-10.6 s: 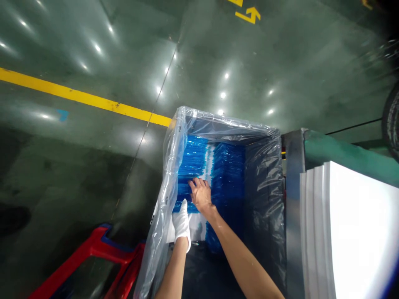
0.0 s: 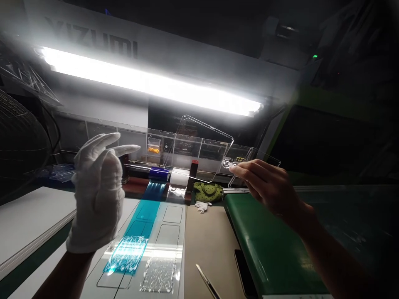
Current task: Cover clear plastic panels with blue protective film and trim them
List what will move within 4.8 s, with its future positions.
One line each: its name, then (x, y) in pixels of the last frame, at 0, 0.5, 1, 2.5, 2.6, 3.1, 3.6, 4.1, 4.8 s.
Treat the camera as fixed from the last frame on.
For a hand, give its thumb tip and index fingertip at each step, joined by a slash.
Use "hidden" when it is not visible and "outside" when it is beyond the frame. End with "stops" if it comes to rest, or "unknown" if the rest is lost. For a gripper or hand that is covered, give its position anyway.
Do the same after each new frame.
clear plastic panel: (199, 150) (205, 243) (199, 272) (164, 260) (165, 260) (168, 277) (162, 273) (153, 295) outside
clear plastic panel: (261, 172) (251, 248) (259, 271) (215, 261) (216, 261) (211, 284) (204, 264) (207, 283) (196, 231)
clear S-shaped plastic sprue: (230, 164) (221, 233) (223, 246) (193, 244) (193, 244) (186, 252) (176, 248) (175, 255) (185, 220)
right hand: (240, 175)/(229, 172) (236, 244)/(228, 252) (246, 275)/(236, 284) outside/(211, 228) outside/(211, 227) outside/(210, 239) (206, 297)/(197, 229) outside/(205, 238) (193, 242)/(201, 221)

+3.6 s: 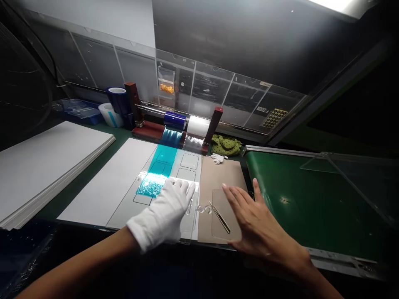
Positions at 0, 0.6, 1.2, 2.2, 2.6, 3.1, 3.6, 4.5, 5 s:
clear plastic panel: (183, 213) (177, 239) (163, 235) (210, 258) (220, 270) (223, 273) (183, 230) (189, 210) (186, 179)
clear plastic panel: (227, 216) (228, 230) (210, 178) (211, 181) stops
clear S-shaped plastic sprue: (204, 208) (204, 218) (201, 168) (208, 173) (208, 173) (208, 173) (208, 173) hidden hidden
slim trimming knife: (220, 218) (220, 218) (220, 218) (225, 258) (231, 266) (233, 279) (228, 225) stops
left hand: (179, 225)/(190, 194) (160, 246)/(194, 194) (164, 224)/(170, 215) (214, 282)/(226, 214) outside/(239, 223) outside/(247, 229) (188, 222)/(196, 211) (167, 206)/(190, 211) (159, 220)/(173, 219)
right hand: (226, 239)/(224, 187) (239, 262)/(229, 193) (207, 185)/(216, 170) outside/(226, 268) outside/(236, 282) outside/(242, 298) (223, 222)/(219, 215) (182, 219)/(188, 185) (183, 182)/(184, 165)

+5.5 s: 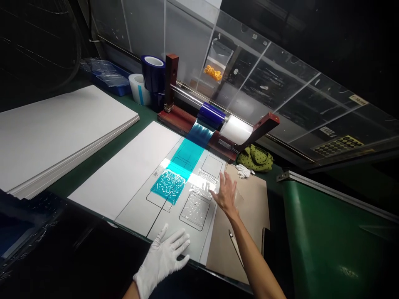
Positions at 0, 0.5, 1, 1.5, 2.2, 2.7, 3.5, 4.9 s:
clear plastic panel: (232, 198) (234, 199) (241, 267) (240, 281) outside (231, 283) outside outside
clear S-shaped plastic sprue: hidden (232, 187) outside outside outside hidden hidden hidden
slim trimming knife: (236, 248) (236, 248) (236, 248) (236, 248) (236, 248) (236, 248) (239, 248) outside
left hand: (172, 234)/(184, 229) (176, 238)/(190, 232) outside/(255, 239) outside/(279, 277) outside (269, 275)/(263, 270) outside/(235, 278) outside
right hand: (212, 186)/(221, 172) (236, 186)/(233, 188) (308, 292)/(288, 280) outside outside unknown

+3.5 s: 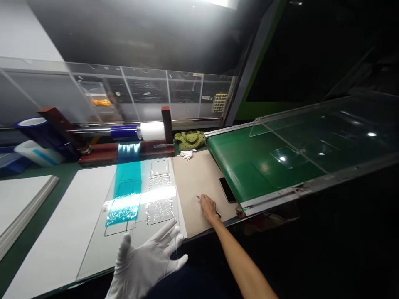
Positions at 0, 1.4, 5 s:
clear plastic panel: (154, 253) (191, 253) outside
slim trimming knife: (208, 206) (205, 261) (211, 202)
left hand: (132, 234)/(173, 220) (195, 292)/(200, 211) outside/(182, 295)
right hand: (201, 199)/(199, 200) outside/(194, 265) unknown

